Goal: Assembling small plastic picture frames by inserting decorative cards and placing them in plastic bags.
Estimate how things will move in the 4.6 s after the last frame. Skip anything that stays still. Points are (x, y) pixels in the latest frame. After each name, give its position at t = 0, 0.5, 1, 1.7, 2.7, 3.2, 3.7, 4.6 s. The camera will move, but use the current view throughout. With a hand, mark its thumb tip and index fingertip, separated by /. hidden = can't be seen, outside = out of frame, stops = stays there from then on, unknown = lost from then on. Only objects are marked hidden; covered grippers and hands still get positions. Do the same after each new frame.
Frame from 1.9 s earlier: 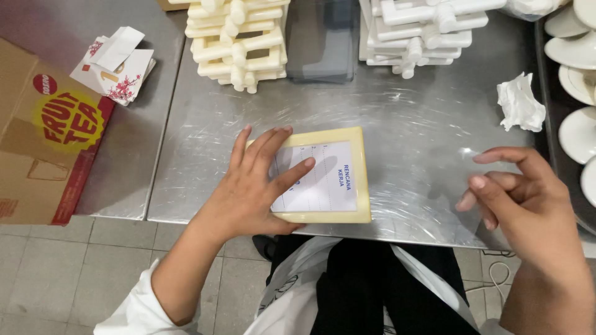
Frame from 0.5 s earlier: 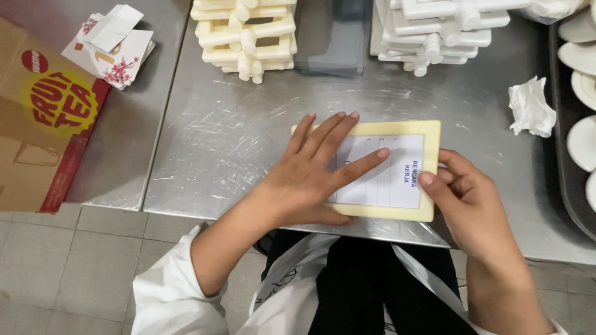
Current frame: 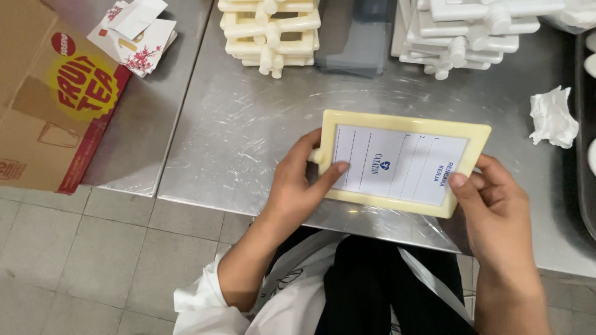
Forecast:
yellow picture frame with floral card: (399, 165) (399, 140) (393, 122) (433, 119) (383, 111) (341, 129) (200, 121) (214, 109)
Fruit Tea cardboard box: (51, 98) (51, 98) (51, 98) (51, 98) (51, 98) (51, 98) (51, 98) (2, 113)
left hand: (342, 165)/(331, 132) (328, 158)/(334, 139) (333, 170)/(328, 149) (355, 165)/(338, 115) (354, 151)/(356, 132) (294, 162)/(303, 157) (154, 127)/(171, 126) outside
right hand: (455, 175)/(455, 155) (448, 152)/(474, 107) (434, 145)/(493, 95) (469, 145)/(482, 101) (426, 144)/(429, 112) (392, 171)/(397, 126) (398, 169)/(398, 129) (382, 198)/(367, 176)

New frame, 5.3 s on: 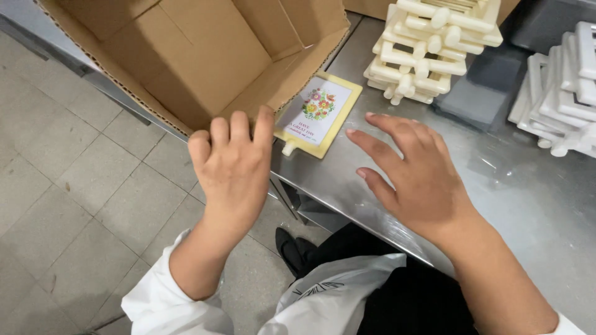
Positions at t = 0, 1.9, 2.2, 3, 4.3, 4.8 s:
Fruit Tea cardboard box: (200, 56) (170, 74) stops
brown snack carton with black lettering: (372, 7) outside outside outside outside outside
left hand: (241, 129)/(260, 114) outside outside outside outside outside
right hand: (361, 168)/(354, 136) outside outside outside unknown

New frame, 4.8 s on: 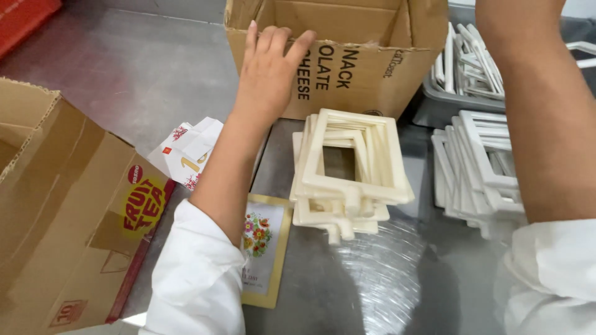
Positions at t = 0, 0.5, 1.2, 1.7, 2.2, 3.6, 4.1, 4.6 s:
brown snack carton with black lettering: (335, 51) (292, 110) (292, 110) (292, 110) (292, 110) hidden hidden hidden
clear plastic bag of cards: hidden (573, 210) (524, 333) outside outside outside (447, 332) (447, 318)
left hand: (282, 65)/(309, 34) (550, 304)/(530, 202) outside/(492, 322) outside/(459, 310) outside/(454, 302) outside/(407, 317) outside/(406, 320) outside/(400, 320)

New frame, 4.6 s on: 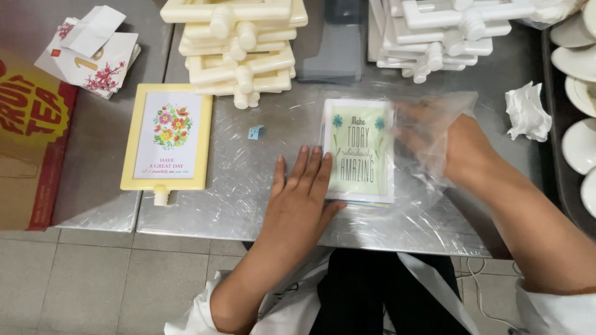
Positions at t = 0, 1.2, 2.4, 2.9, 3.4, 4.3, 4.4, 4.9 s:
clear plastic bag of cards: (377, 152) (390, 153) (395, 153) (388, 150) (395, 152) (396, 156) (397, 158) (406, 155)
bunch of decorative quote cards: (359, 151) (401, 152) (396, 154) (376, 154) (380, 155) (381, 155) (382, 156) (394, 153)
left hand: (344, 203)/(329, 156) (354, 200)/(329, 157) (356, 205)/(326, 159) (357, 206)/(335, 159) (357, 205)/(328, 160) (355, 204)/(337, 163) (356, 204)/(337, 162) (356, 205)/(342, 163)
right hand: (432, 107)/(388, 142) (434, 127)/(430, 109) (481, 168)/(446, 145) (408, 172)/(374, 116) (405, 92)/(381, 104) (377, 138)/(380, 104) (379, 138)/(388, 100) (440, 141)/(432, 151)

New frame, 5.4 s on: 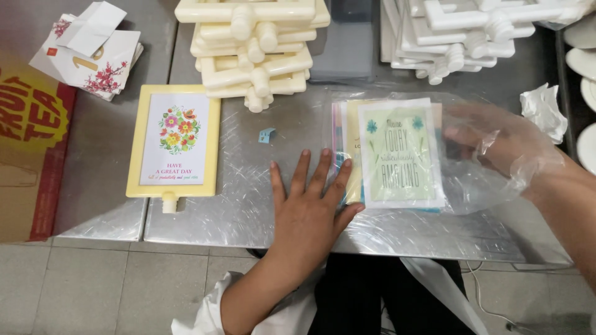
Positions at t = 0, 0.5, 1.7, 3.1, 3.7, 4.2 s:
clear plastic bag of cards: (414, 154) (403, 149) (398, 152) (390, 151) (384, 150) (395, 149)
bunch of decorative quote cards: (399, 154) (399, 150) (430, 147) (442, 146) (451, 140) (552, 148)
left hand: (364, 205)/(348, 163) (365, 208)/(348, 163) (369, 209)/(351, 163) (366, 208)/(362, 170) stops
right hand: (449, 132)/(453, 110) (425, 144)/(419, 123) (449, 143)/(453, 135) (460, 146)/(471, 119) (483, 155)/(488, 116) (579, 149)/(580, 153)

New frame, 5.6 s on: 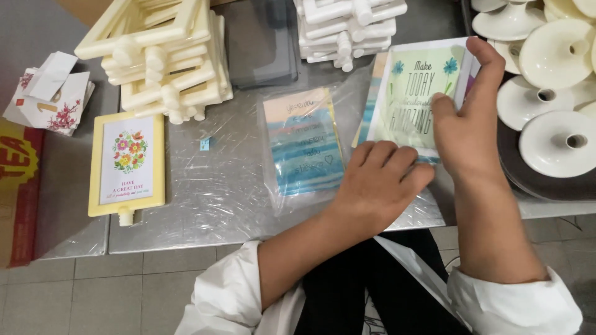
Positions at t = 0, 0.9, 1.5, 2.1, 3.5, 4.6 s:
clear plastic bag of cards: (312, 141) (309, 144) (274, 142) stops
bunch of decorative quote cards: (419, 98) (422, 98) (441, 123) (414, 101) (429, 104) (427, 91)
left hand: (412, 165)/(416, 172) (404, 168)/(405, 181) (388, 141)/(394, 110) (345, 122)/(344, 105) (353, 129)/(350, 111) (344, 124)/(338, 105)
right hand: (446, 98)/(467, 44) (447, 94)/(472, 53) (472, 128)/(524, 54) (466, 112)/(500, 92) (481, 118)/(519, 96) (498, 111)/(532, 83)

